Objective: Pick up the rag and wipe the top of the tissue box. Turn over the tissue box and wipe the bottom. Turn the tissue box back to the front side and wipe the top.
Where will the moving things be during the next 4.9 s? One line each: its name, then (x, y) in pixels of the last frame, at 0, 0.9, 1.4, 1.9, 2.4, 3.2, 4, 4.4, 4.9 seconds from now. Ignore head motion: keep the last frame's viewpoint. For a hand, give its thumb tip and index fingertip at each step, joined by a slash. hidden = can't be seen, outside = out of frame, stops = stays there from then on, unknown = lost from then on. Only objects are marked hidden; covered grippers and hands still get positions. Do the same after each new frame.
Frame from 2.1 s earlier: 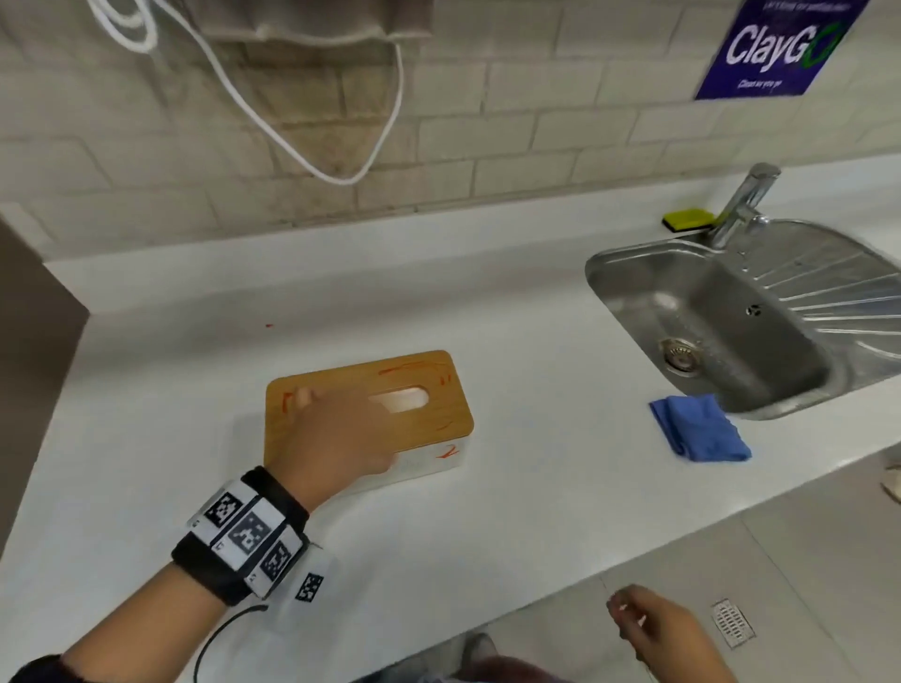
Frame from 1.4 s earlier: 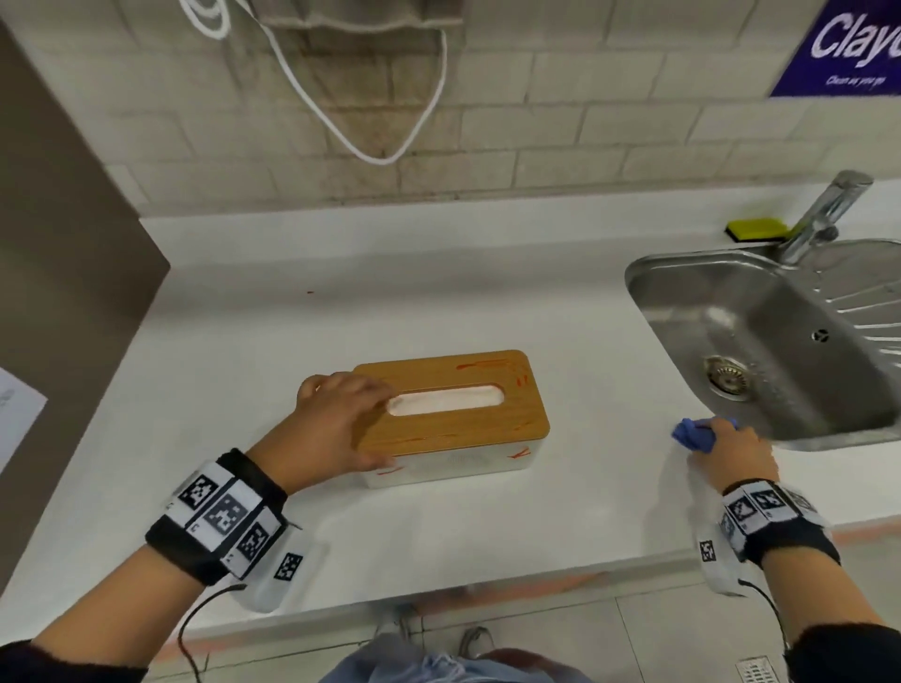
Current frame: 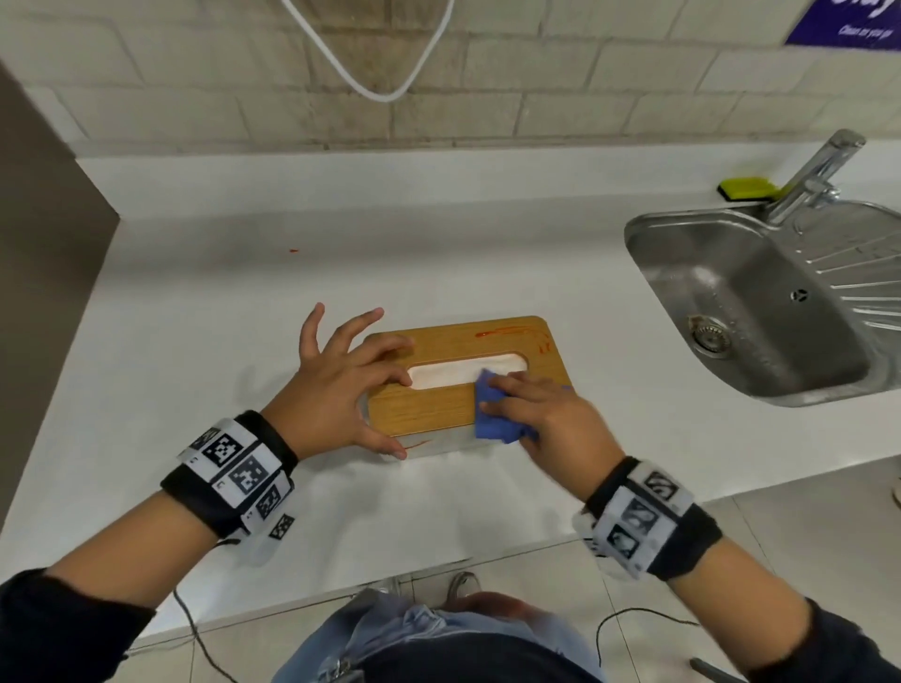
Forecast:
white tissue box with wooden lid: (462, 383) (460, 391) (457, 372) (464, 355) (453, 373) (387, 368) (393, 366) (387, 365) (383, 363)
blue rag: (498, 407) (554, 350) (551, 401) (386, 390) (442, 460) (562, 379) (432, 353) (450, 416) (424, 402)
left hand: (411, 456)/(411, 387) (446, 356)/(443, 353) (443, 329)/(448, 337) (428, 332)/(411, 361) (433, 334)/(435, 355) (313, 379)/(354, 348) (388, 453)/(410, 394) (386, 470)/(401, 392) (374, 472)/(397, 390)
right hand: (519, 437)/(485, 413) (564, 368)/(574, 323) (567, 420)/(549, 400) (393, 393)/(373, 381) (449, 466)/(429, 485) (591, 384)/(571, 347) (465, 355)/(427, 352) (481, 407)/(444, 413) (455, 395)/(418, 395)

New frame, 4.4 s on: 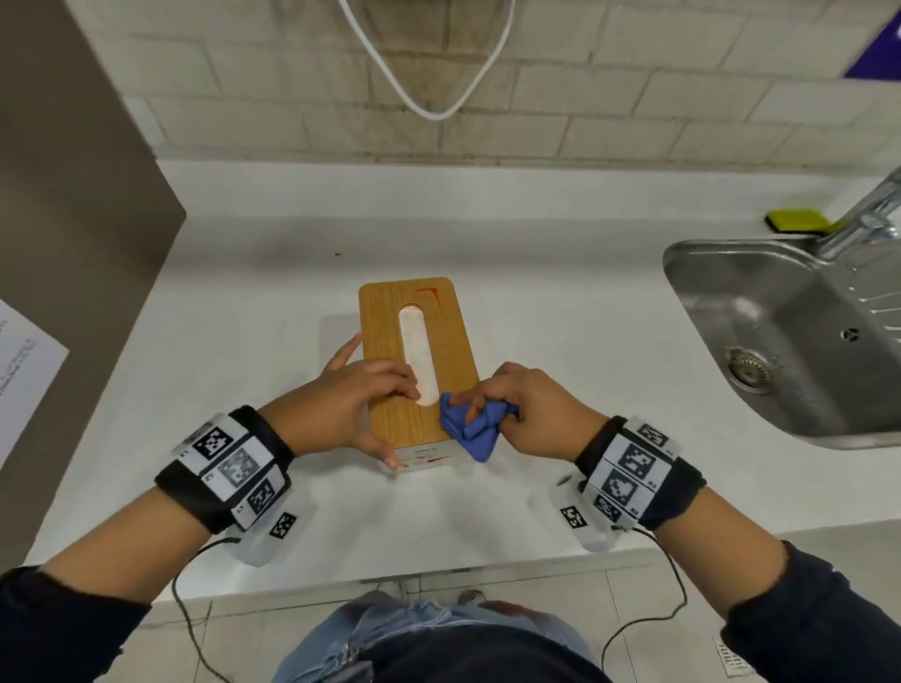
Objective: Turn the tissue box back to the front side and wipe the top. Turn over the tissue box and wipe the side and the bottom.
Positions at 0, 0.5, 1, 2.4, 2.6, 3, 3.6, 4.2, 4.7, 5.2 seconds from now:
white tissue box with wooden lid: (418, 366) (414, 364) (400, 371) (377, 380) (383, 374) (417, 374) (412, 355) (407, 350) (407, 343) (408, 352)
blue rag: (473, 424) (446, 407) (555, 399) (513, 374) (567, 384) (552, 337) (407, 340) (534, 354) (410, 343) (528, 337)
left hand: (408, 466)/(429, 393) (397, 467)/(425, 392) (352, 427)/(393, 402) (379, 460)/(358, 403) (374, 440)/(361, 408) (365, 350)/(386, 334) (353, 328)/(378, 327) (357, 328)/(384, 321) (352, 316)/(376, 319) (352, 327)/(382, 321)
right hand: (505, 415)/(469, 418) (481, 400)/(446, 396) (583, 400)/(551, 380) (537, 363)/(512, 342) (572, 394)/(555, 373) (540, 360)/(560, 316) (410, 359)/(401, 315) (550, 325)/(540, 333) (416, 356)/(400, 313) (555, 313)/(537, 311)

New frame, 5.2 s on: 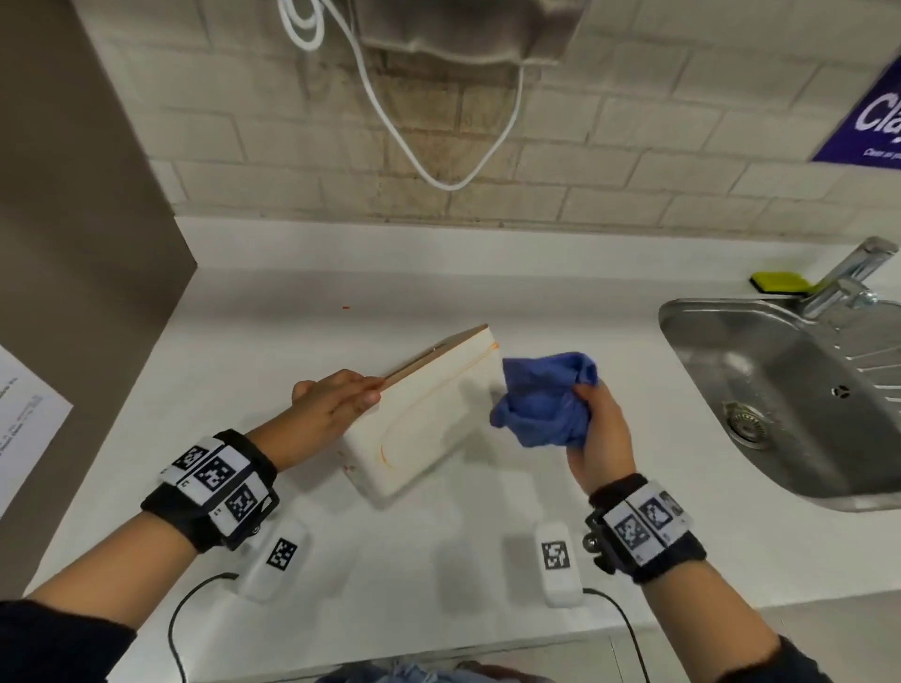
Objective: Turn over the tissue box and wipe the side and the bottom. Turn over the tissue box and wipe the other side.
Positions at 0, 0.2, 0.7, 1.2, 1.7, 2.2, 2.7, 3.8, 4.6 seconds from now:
white tissue box with wooden lid: (425, 413) (425, 416) (423, 415) (433, 392) (419, 407) (436, 407) (485, 420) (470, 383) (457, 330)
blue rag: (543, 399) (528, 354) (494, 365) (360, 451) (496, 381) (472, 473) (596, 456) (522, 369) (409, 348)
left hand: (374, 389)/(396, 378) (386, 398)/(402, 380) (386, 398)/(400, 380) (365, 373)/(392, 378) (380, 382)/(395, 375) (423, 423)/(405, 388) (477, 497)/(477, 419) (473, 338)/(463, 345) (455, 290)/(444, 314)
right hand: (570, 375)/(553, 374) (555, 333)/(558, 322) (477, 371)/(503, 335) (369, 471)/(351, 435) (503, 380)/(492, 350) (483, 484)/(455, 454) (612, 445)/(599, 442) (531, 398)/(530, 336) (436, 356)/(398, 351)

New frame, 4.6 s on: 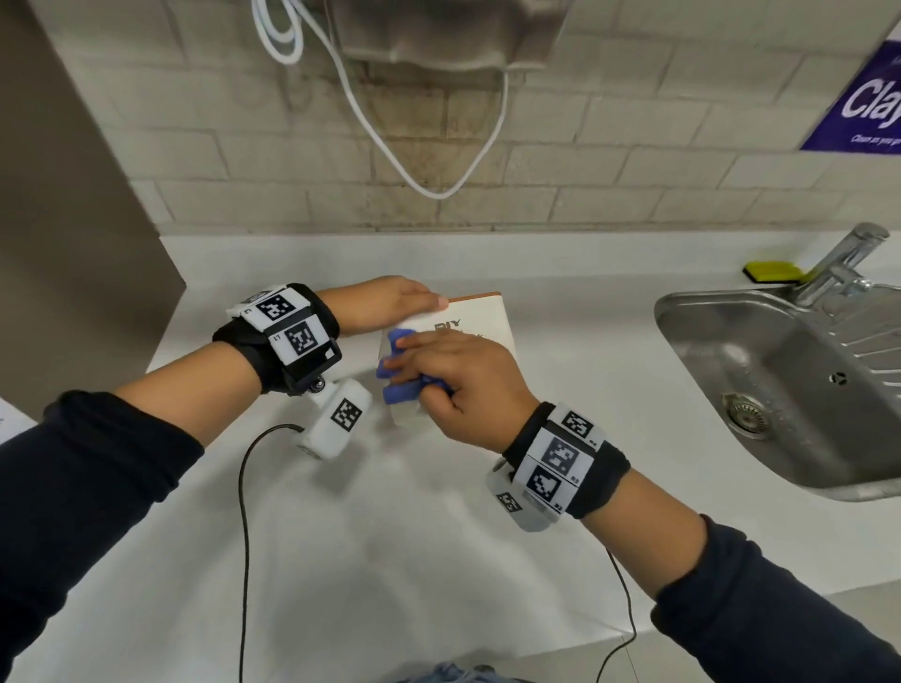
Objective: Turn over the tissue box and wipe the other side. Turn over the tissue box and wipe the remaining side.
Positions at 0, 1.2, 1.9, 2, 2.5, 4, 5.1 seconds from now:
white tissue box with wooden lid: (453, 345) (458, 396) (344, 461) (353, 462) (345, 449) (361, 381) (306, 456)
blue rag: (405, 369) (608, 389) (559, 451) (549, 452) (558, 444) (396, 445) (401, 449)
left hand: (449, 304)/(439, 329) (470, 369)/(455, 357) (255, 456)/(292, 451) (339, 462)/(342, 447) (450, 465)/(412, 403) (329, 339)/(367, 329) (264, 433)/(287, 378)
right hand: (434, 377)/(395, 373) (662, 362)/(635, 372) (566, 397)/(550, 422) (558, 409)/(535, 424) (561, 438)/(551, 424) (417, 438)/(369, 430) (416, 454)/(392, 449)

